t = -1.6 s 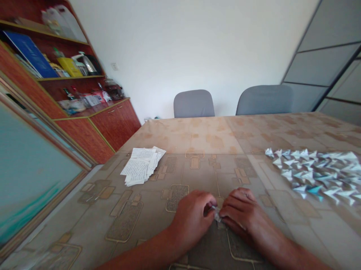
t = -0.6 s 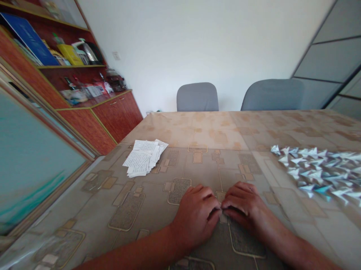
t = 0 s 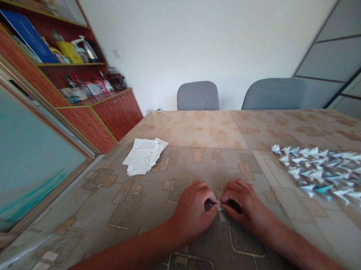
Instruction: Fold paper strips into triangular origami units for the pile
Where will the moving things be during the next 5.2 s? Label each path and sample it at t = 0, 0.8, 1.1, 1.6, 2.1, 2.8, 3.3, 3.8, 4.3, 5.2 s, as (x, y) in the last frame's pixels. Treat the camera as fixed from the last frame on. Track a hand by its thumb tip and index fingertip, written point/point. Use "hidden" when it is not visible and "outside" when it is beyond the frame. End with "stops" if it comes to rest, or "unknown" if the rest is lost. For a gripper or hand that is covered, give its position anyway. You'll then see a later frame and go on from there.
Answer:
small folded white paper piece: (219, 206) (219, 205) (219, 205) (218, 205) (217, 198) (219, 195) (222, 199) (220, 203) (220, 200) (219, 199)
left hand: (214, 205)/(215, 207) (211, 205)/(212, 207) (211, 206)/(212, 207) (212, 206)/(213, 202) (209, 192)/(212, 184) (219, 198)/(217, 183) (221, 196)/(223, 197) (221, 201)/(221, 203) (221, 204)/(221, 204) (223, 205)/(219, 200)
right hand: (224, 203)/(225, 207) (223, 201)/(225, 207) (225, 201)/(226, 207) (224, 202)/(224, 207) (224, 198)/(226, 204) (227, 196)/(226, 200) (227, 197)/(229, 203) (224, 200)/(230, 208) (225, 204)/(227, 207) (226, 200)/(226, 204)

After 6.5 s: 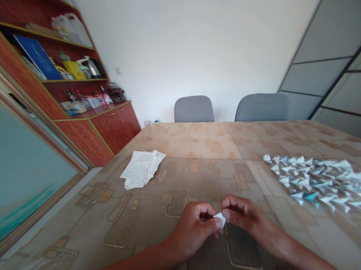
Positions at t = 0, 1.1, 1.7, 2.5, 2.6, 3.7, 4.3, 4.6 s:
small folded white paper piece: (221, 220) (222, 216) (222, 221) (228, 223) (228, 223) (230, 222) (229, 218) (228, 219)
left hand: (224, 222)/(221, 227) (224, 221)/(221, 224) (224, 225)/(223, 230) (227, 230)/(221, 229) (227, 228)/(220, 228) (229, 225)/(220, 232) (232, 227)/(226, 229) (225, 225)/(225, 224)
right hand: (223, 212)/(227, 221) (222, 214)/(231, 223) (221, 213)/(230, 222) (222, 207)/(223, 210) (222, 209)/(224, 212) (234, 225)/(234, 226) (236, 223)/(237, 231) (239, 223)/(235, 225)

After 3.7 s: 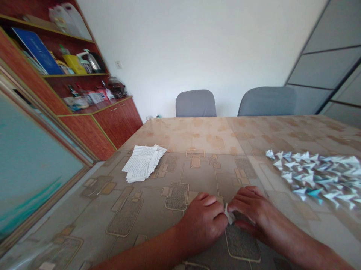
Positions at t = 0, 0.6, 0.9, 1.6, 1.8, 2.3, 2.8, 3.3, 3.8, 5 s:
small folded white paper piece: (230, 215) (229, 212) (228, 212) (228, 213) (228, 213) (228, 210) (225, 205) (224, 207) (223, 210) (224, 213)
left hand: (229, 219)/(219, 224) (231, 220)/(226, 222) (224, 218)/(225, 217) (224, 215)/(223, 213) (231, 219)/(227, 219) (228, 214)/(221, 218) (228, 214)/(221, 208) (221, 205)/(223, 210) (219, 207)/(222, 211) (224, 204)/(222, 208)
right hand: (234, 218)/(233, 220) (235, 217)/(236, 224) (239, 217)/(234, 219) (233, 211)/(233, 212) (231, 209)/(233, 212) (228, 212)/(233, 221) (231, 204)/(228, 211) (228, 206)/(228, 213) (228, 205)/(228, 211) (224, 203)/(230, 215)

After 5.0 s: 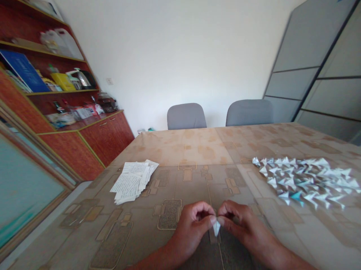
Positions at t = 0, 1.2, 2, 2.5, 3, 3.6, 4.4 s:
small folded white paper piece: (217, 227) (218, 222) (213, 210) (216, 215) (219, 225) (219, 223) (218, 220)
left hand: (216, 218)/(215, 222) (220, 228)/(215, 226) (216, 217)/(208, 215) (221, 224)/(218, 226) (222, 228)/(219, 218) (221, 225)/(225, 217) (212, 218)/(217, 221)
right hand: (216, 216)/(223, 228) (217, 216)/(223, 228) (217, 218)/(211, 217) (219, 215)/(217, 216) (220, 218)/(219, 222) (221, 211)/(225, 224) (219, 208)/(223, 220)

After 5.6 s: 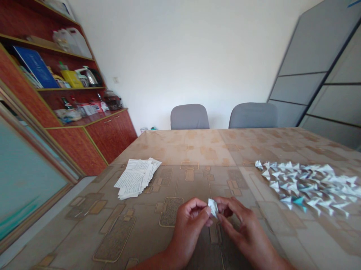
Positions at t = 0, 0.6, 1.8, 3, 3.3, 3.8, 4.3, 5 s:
small folded white paper piece: (213, 208) (213, 208) (215, 210) (216, 212) (216, 215) (216, 216) (216, 222) (219, 224)
left hand: (215, 207)/(212, 216) (215, 208)/(212, 215) (212, 205)/(213, 214) (214, 213)/(212, 212) (215, 217)/(215, 212) (218, 221)/(214, 212) (221, 228)/(216, 205) (223, 237)/(220, 204)
right hand: (218, 215)/(213, 211) (219, 214)/(213, 207) (222, 212)/(216, 208) (223, 211)/(220, 214) (223, 213)/(217, 217) (220, 213)/(214, 214) (217, 216)/(211, 214) (221, 217)/(213, 217)

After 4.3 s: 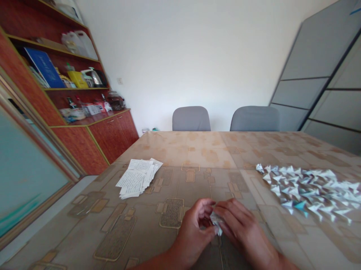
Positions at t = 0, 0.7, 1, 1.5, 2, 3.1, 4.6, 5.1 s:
left hand: (221, 231)/(217, 207) (223, 239)/(220, 207) (217, 219)/(216, 211) (219, 225)/(218, 214) (218, 222)/(219, 217) (218, 225)/(219, 220) (217, 224)/(221, 218) (215, 223)/(220, 221)
right hand: (218, 217)/(212, 216) (221, 219)/(214, 219) (222, 217)/(216, 215) (225, 221)/(217, 220) (223, 219)/(218, 220) (221, 221)/(217, 222) (224, 222)/(219, 220) (225, 223)/(220, 226)

